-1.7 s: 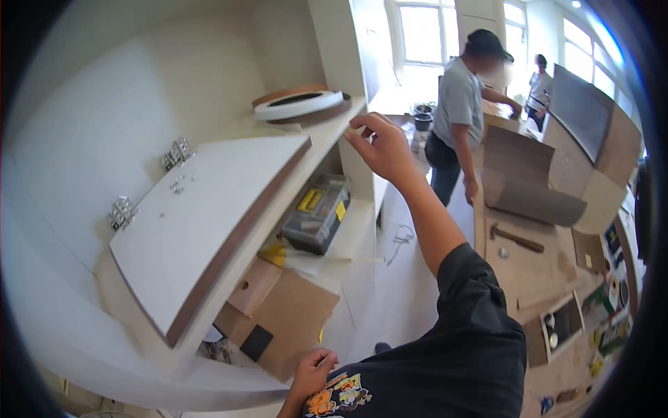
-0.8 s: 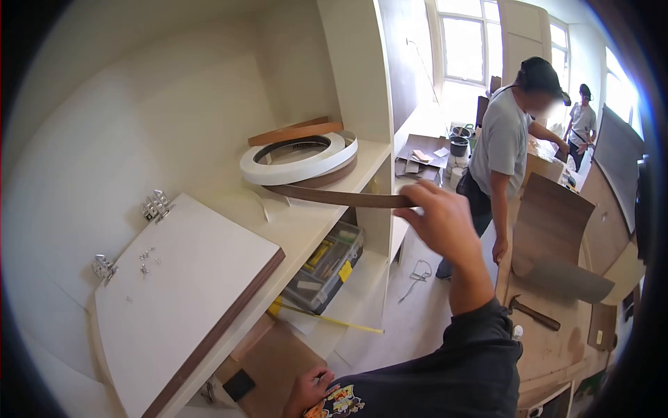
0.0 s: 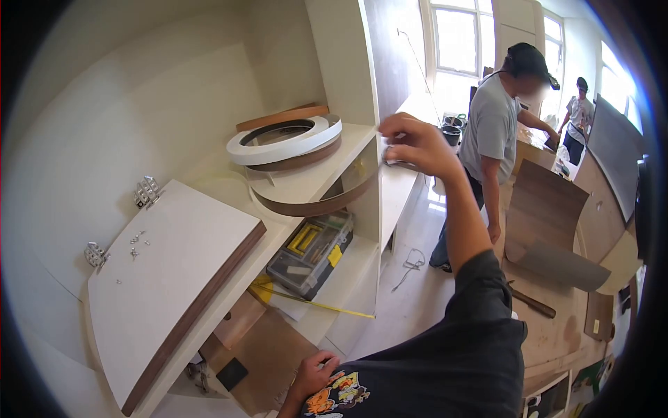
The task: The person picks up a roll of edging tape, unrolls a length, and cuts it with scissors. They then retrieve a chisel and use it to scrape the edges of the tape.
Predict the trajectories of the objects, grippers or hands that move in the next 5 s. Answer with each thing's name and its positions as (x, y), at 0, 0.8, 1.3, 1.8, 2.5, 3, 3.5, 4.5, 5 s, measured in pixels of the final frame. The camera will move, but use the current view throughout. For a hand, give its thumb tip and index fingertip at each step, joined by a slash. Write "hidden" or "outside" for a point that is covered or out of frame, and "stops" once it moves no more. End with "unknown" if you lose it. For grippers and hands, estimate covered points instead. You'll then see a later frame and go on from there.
brown edging tape roll: (297, 162) (294, 169) (279, 164) (297, 161) (293, 151) (301, 137) (456, 132) (394, 394) outside
white edging tape roll: (284, 139) (284, 139) (284, 139) (284, 139) (290, 119) (273, 102) (290, 130) (289, 140) (289, 145)
left hand: (337, 361)/(336, 360) (332, 365)/(330, 364) outside (254, 182)/(254, 161) (282, 137)/(276, 131) (262, 118)/(255, 116) (295, 141)/(282, 138) (570, 310)/(569, 249) outside
right hand: (386, 154)/(385, 135) (345, 156)/(348, 126) (293, 167)/(288, 127) (322, 175)/(326, 151) (326, 175)/(327, 138) (321, 156)/(319, 139) (536, 181)/(519, 154) (398, 391)/(407, 380) outside

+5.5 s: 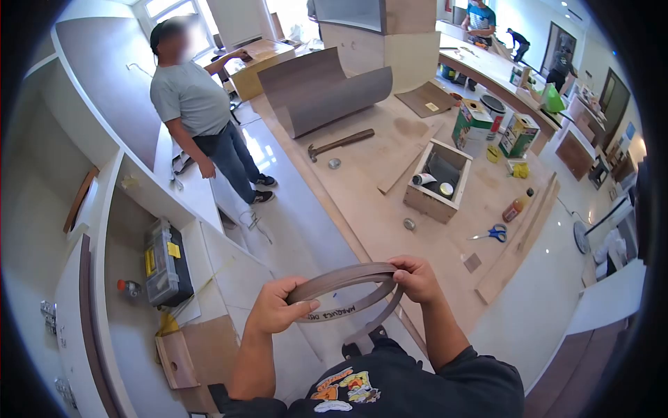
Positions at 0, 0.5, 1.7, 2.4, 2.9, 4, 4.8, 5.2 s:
brown edging tape roll: (345, 293) (371, 335) (531, 374) (514, 380) (576, 348) (584, 259) (567, 234) (589, 250)
left hand: (314, 304)/(315, 291) (348, 340)/(349, 322) (538, 373)/(534, 360) (509, 381)/(511, 365) (576, 348)/(574, 336) (591, 257)/(588, 248) (582, 242)/(575, 231) (588, 256)/(581, 248)
right hand: (393, 276)/(385, 266) (443, 319)/(432, 306) (550, 359)/(549, 348) (530, 366)/(532, 352) (578, 343)/(580, 332) (603, 255)/(601, 252) (565, 208)/(560, 208) (596, 237)/(592, 248)

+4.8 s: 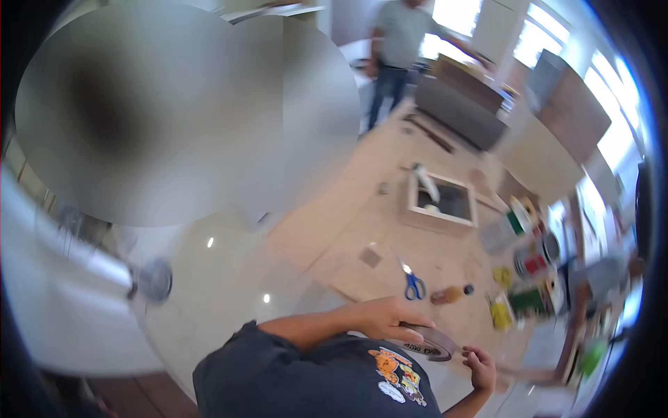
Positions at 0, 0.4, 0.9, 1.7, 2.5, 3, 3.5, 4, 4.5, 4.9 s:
brown edging tape roll: (428, 342) (403, 348) (406, 336) (443, 369) (444, 398) (410, 388) (382, 354) (401, 343) (414, 345) (386, 331)
left hand: (415, 341)/(429, 324) (392, 356)/(403, 338) (382, 351)/(393, 328) (444, 365)/(459, 355) (438, 405)/(444, 393) (412, 400)/(418, 386) (367, 347)/(371, 345) (373, 335)/(369, 335) stops
right hand: (469, 355)/(467, 350) (414, 308)/(387, 288) (425, 329)/(410, 299) outside (505, 405)/(507, 395) (499, 379)/(500, 371) (498, 378)/(500, 377) (507, 375)/(505, 377) stops

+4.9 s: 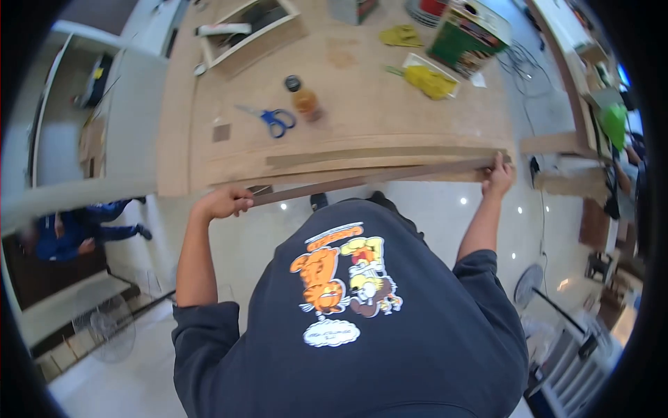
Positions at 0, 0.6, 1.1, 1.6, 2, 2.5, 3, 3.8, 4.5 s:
brown edging tape roll: (256, 194) (229, 201) (191, 182) (204, 175) (200, 168) (222, 155) (224, 148) (237, 147) (246, 151)
left hand: (250, 203)/(248, 207) (229, 202)/(225, 204) (248, 173)/(240, 173) (250, 169)/(248, 161) (249, 174)/(236, 180) (248, 180)/(249, 173) (253, 171)/(249, 175) (251, 177)/(242, 177) (258, 179)/(249, 187)

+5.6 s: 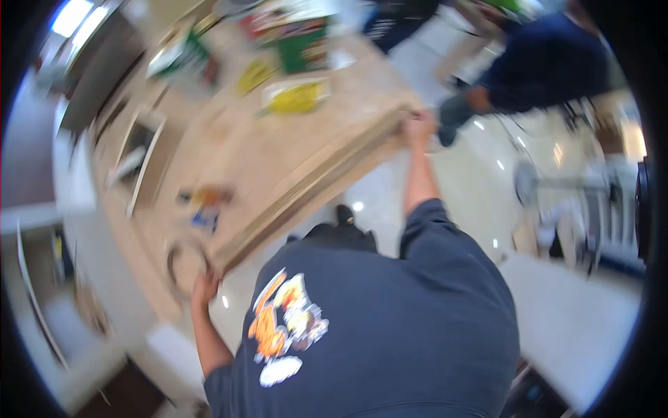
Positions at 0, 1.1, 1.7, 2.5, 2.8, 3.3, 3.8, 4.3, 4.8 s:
brown edging tape roll: (190, 269) (184, 265) (183, 267) (145, 326) (146, 358) (187, 344) (193, 336) (204, 338) (209, 346)
small bottle of amber liquid: (207, 195) (207, 195) (207, 195) (207, 195) (207, 195) (169, 198) (193, 184) (199, 180) (199, 180)
left hand: (219, 274)/(217, 277) (211, 274)/(212, 275) (210, 275)/(211, 278) (176, 330)/(180, 332) (188, 353)/(194, 354) (201, 355)/(208, 357) (203, 348)/(211, 351) (212, 347)/(220, 352) (213, 353)/(222, 354)
right hand: (405, 114)/(413, 113) (405, 111)/(412, 112) (405, 114)/(409, 116) (221, 15)/(226, 0) (63, 144)/(62, 129) (182, 205)/(175, 179) (193, 198)/(190, 176) (200, 232)/(200, 225) (200, 226)/(202, 222)

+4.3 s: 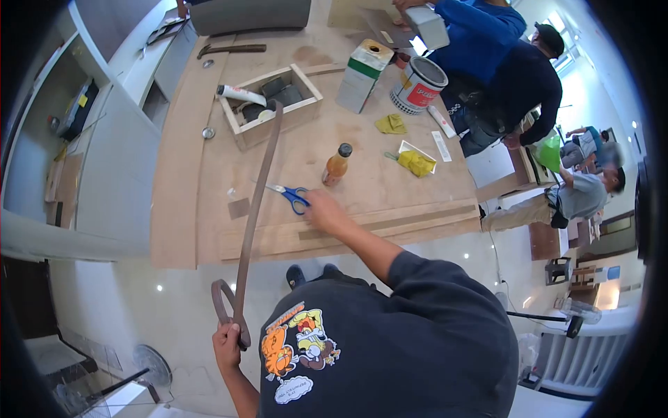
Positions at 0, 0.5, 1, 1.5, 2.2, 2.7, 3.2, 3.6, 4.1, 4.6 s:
brown edging tape roll: (229, 311) (246, 322) (243, 327) (236, 326) (231, 327) (230, 324) (232, 335) (217, 354) (189, 364) (80, 260)
blue-handled scissors: (291, 195) (284, 193) (314, 285) (300, 299) (286, 305) (285, 304) (283, 281) (246, 246) (199, 255) (167, 208)
left hand: (235, 326)/(240, 335) (247, 332)/(255, 338) (254, 327)/(261, 329) (252, 328)/(260, 330) (254, 330)/(258, 333) (254, 329)/(257, 333) (241, 334)/(244, 337) (212, 353)/(221, 354) (174, 355)/(180, 352) (90, 271)/(85, 259)
right hand: (309, 206)/(310, 201) (303, 202)/(303, 200) (341, 298)/(331, 295) (327, 319)/(314, 309) (307, 326)/(299, 314) (304, 324)/(302, 313) (294, 302)/(295, 294) (260, 269)/(264, 268) (207, 277)/(211, 277) (164, 223)/(166, 221)

